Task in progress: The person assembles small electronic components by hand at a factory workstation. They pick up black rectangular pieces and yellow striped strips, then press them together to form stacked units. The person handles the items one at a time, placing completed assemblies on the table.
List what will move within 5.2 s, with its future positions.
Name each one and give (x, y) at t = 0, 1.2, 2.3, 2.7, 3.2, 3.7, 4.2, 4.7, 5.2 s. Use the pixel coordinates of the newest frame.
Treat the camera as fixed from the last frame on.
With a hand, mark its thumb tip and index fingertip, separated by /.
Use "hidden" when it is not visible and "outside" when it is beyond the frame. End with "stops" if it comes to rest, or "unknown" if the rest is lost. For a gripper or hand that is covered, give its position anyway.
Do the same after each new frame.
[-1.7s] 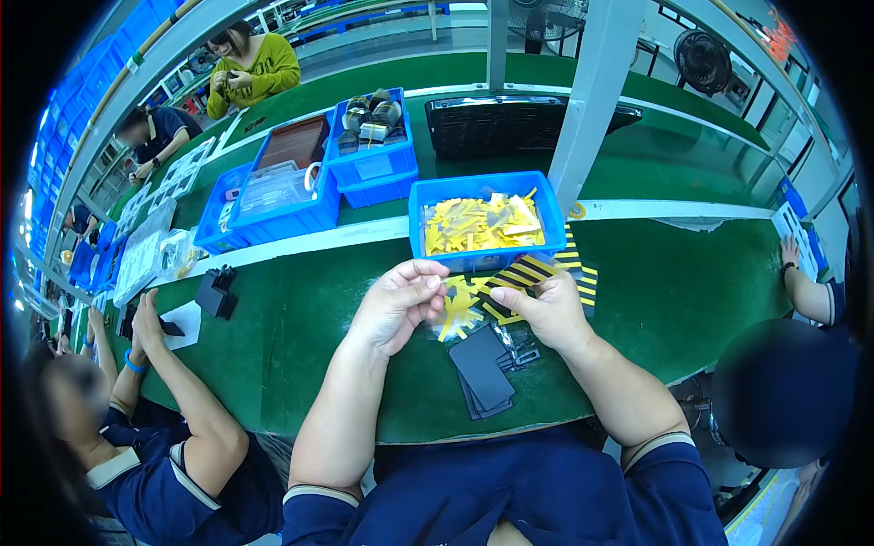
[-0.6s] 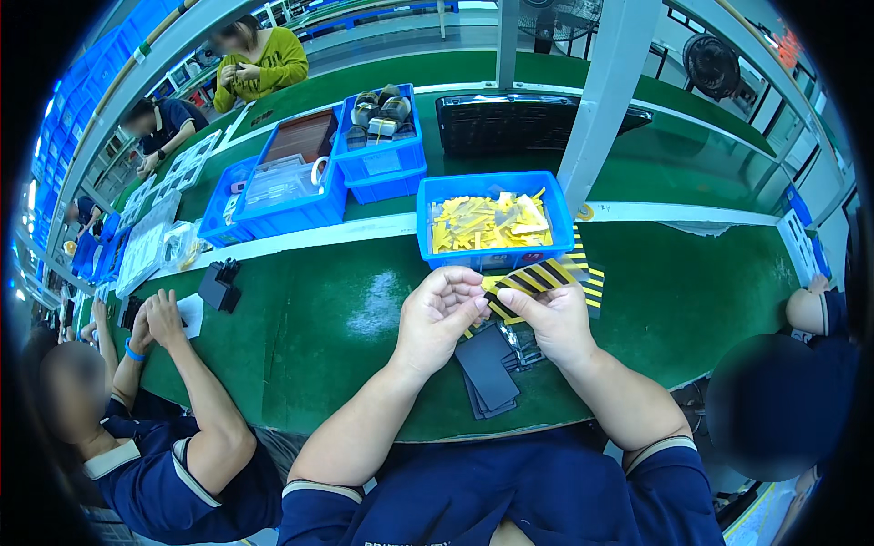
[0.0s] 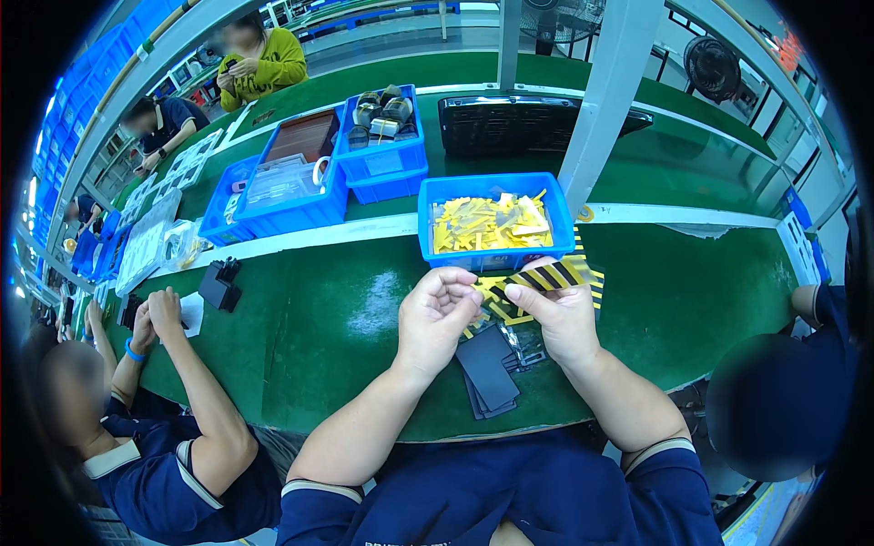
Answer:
yellow and black striped adhesive sheet: (538, 280) (531, 278) (521, 274) stops

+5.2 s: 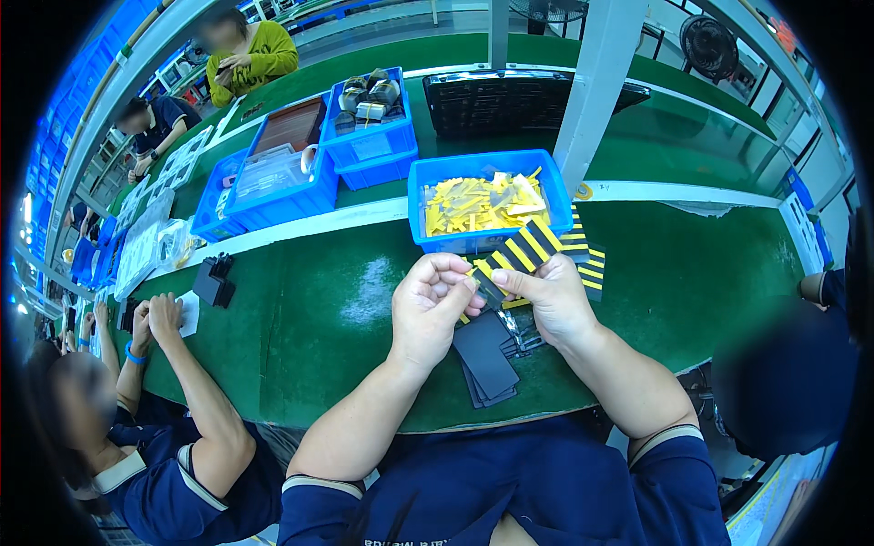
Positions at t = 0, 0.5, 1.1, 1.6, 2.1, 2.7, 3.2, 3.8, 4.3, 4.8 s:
yellow and black striped adhesive sheet: (518, 254) (518, 253) (604, 192) (581, 234) (580, 234) (596, 187) (498, 224) (538, 226) (563, 220) (509, 283)
black L-shaped component: (486, 354) (486, 354) (486, 354) (486, 354) (501, 366) (497, 368) (485, 359) (485, 359) (488, 338) (460, 284)
left hand: (470, 279)/(467, 268) (474, 283)/(468, 265) (484, 293)/(482, 274) (512, 366)/(493, 291) (504, 393)/(515, 308) (503, 396)/(511, 312) (466, 271)/(461, 238) (445, 299)/(438, 269) (495, 338)/(490, 295) (447, 267)/(447, 241)
right hand: (498, 272)/(498, 259) (496, 276)/(494, 261) (588, 206)/(589, 197) (599, 242)/(603, 231) (575, 237)/(594, 237) (598, 200)/(603, 202) (498, 239)/(505, 243) (503, 240)/(507, 225) (527, 228)/(529, 210) (481, 311)/(482, 286)

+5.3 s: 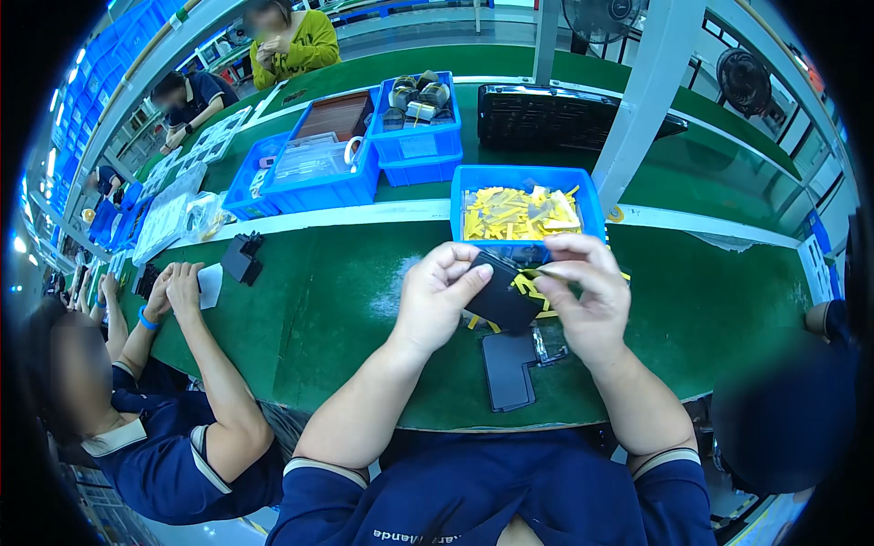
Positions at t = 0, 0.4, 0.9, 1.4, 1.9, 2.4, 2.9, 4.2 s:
yellow and black striped adhesive sheet: (549, 273) (561, 269) (561, 269) (556, 270) (553, 269) (557, 263) (518, 238) (527, 254)
black L-shaped component: (501, 295) (512, 320) (516, 323) (518, 326) (510, 314) (500, 322) (511, 299) (512, 300)
left hand: (488, 271)/(488, 259) (507, 293)/(505, 281) (510, 293)/(509, 283) (511, 295)/(510, 284) (500, 288)/(501, 276) (500, 290)/(501, 279) (498, 277)/(495, 267) (504, 290)/(500, 274)
right hand: (531, 286)/(539, 272) (531, 280)/(537, 266) (531, 279)/(537, 269) (525, 280)/(532, 268) (532, 289)/(529, 264) (548, 275)/(553, 259) (558, 263)/(562, 240) (535, 294)/(543, 282)

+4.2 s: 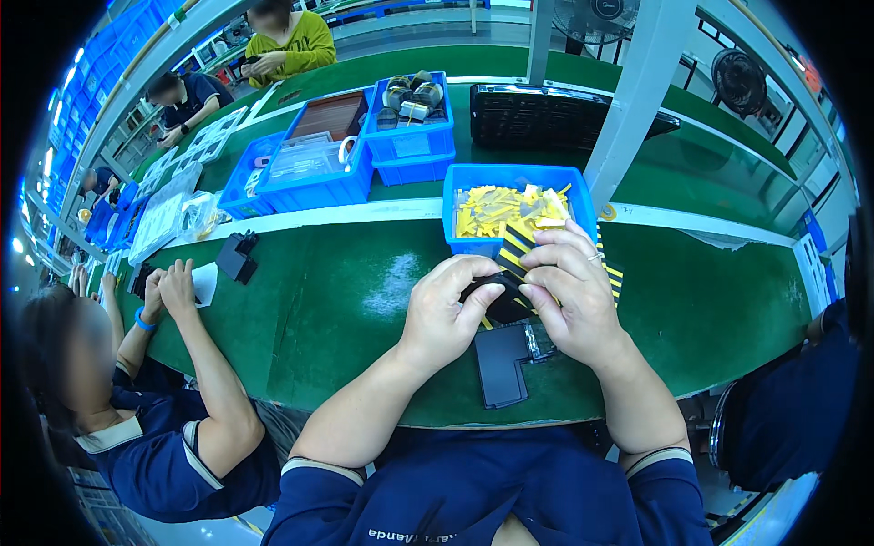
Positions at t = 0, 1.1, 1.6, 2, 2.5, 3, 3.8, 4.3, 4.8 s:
yellow and black striped adhesive sheet: (518, 251) (509, 249) (522, 257) (522, 251) (512, 250) (535, 254) (529, 259) (563, 235) (547, 243)
black L-shaped component: (503, 296) (510, 298) (517, 310) (513, 311) (507, 297) (506, 312) (349, 267) stops
left hand: (495, 287)/(491, 271) (487, 273)/(487, 266) (496, 280)/(497, 271) (492, 281)/(495, 267) (485, 275)/(486, 262) (490, 284)/(492, 271) (420, 246)/(408, 241) (467, 288)/(464, 277) (514, 386)/(529, 317)
right hand: (526, 290)/(534, 278) (545, 265)/(543, 258) (539, 278)/(543, 270) (533, 286)/(526, 269) (549, 258)/(538, 244) (534, 261)/(538, 266) (523, 264)/(532, 273) (558, 241)/(555, 237) (542, 255)/(541, 251)

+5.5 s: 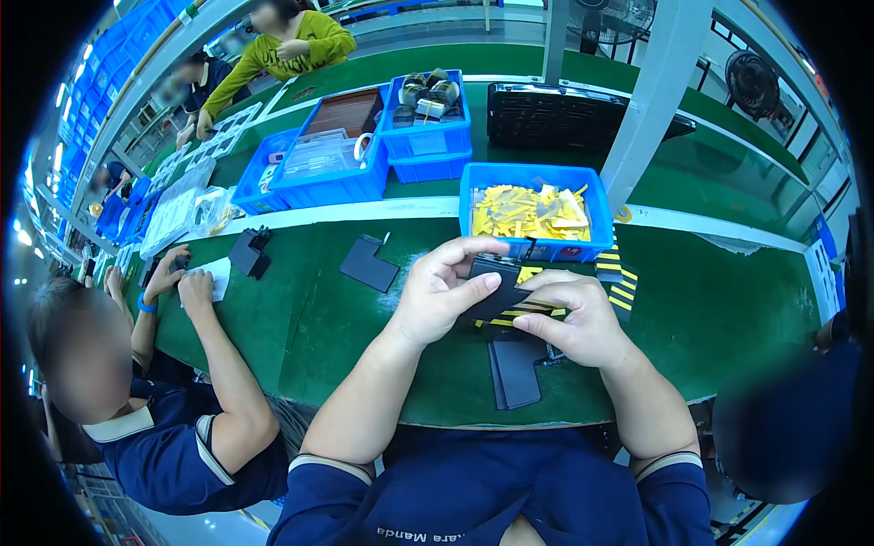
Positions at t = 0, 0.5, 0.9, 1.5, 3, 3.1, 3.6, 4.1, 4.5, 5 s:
yellow and black striped adhesive sheet: (530, 310) (527, 301) (540, 270) (556, 269) (562, 274) (559, 271) (547, 270) (524, 250) (527, 247) (529, 276)
black L-shaped component: (493, 289) (494, 281) (512, 307) (512, 319) (522, 330) (516, 323) (500, 315) (512, 303) (512, 295) (522, 311)
left hand: (496, 278)/(500, 243) (486, 268)/(487, 254) (502, 279)/(504, 273) (508, 288)/(512, 282) (518, 299)/(519, 289) (513, 290)/(516, 279) (500, 280)/(504, 275) (500, 274)/(502, 265) (510, 284)/(506, 268) (523, 307)/(526, 292)
right hand: (520, 325)/(521, 308) (522, 314)/(524, 297) (552, 279)/(557, 264) (546, 280)/(547, 265) (533, 283)/(542, 272) (536, 284)/(541, 268) (545, 297)/(555, 277) (566, 263)/(569, 236) (541, 290)/(547, 273) (539, 309)/(544, 297)

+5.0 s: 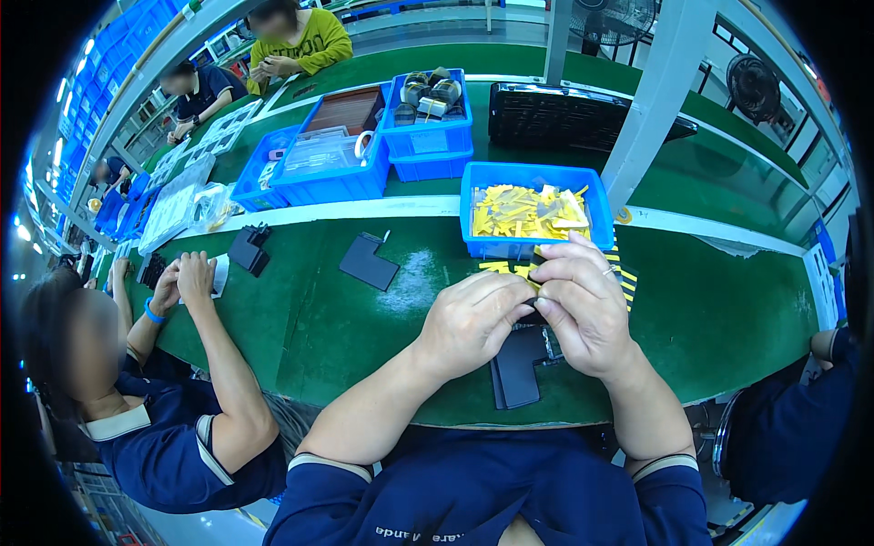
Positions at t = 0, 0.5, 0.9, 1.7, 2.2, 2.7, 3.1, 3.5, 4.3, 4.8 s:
yellow and black striped adhesive sheet: (530, 276) (532, 253) (519, 239) (520, 234) (522, 245) (535, 256) (536, 254) (530, 253) (546, 268) (544, 263)
black L-shaped component: (526, 308) (525, 302) (520, 294) (521, 295) (521, 300) (527, 313) (524, 314) (524, 305) (514, 320) (508, 319)
left hand: (524, 306)/(527, 291) (514, 288)/(510, 271) (499, 276)/(496, 263) (501, 274)/(499, 264) (502, 277)/(500, 270) (508, 283)/(512, 274) (509, 280)/(517, 269) (505, 277)/(510, 266) (510, 285)/(519, 282) (510, 281)/(522, 262)
right hand: (540, 308)/(545, 296) (543, 295)/(551, 279) (567, 270)/(572, 251) (559, 267)/(558, 252) (559, 270)/(560, 265) (559, 282)/(563, 280) (553, 286)/(546, 268) (561, 266)/(558, 236) (546, 295)/(541, 289) (539, 288)/(536, 282)

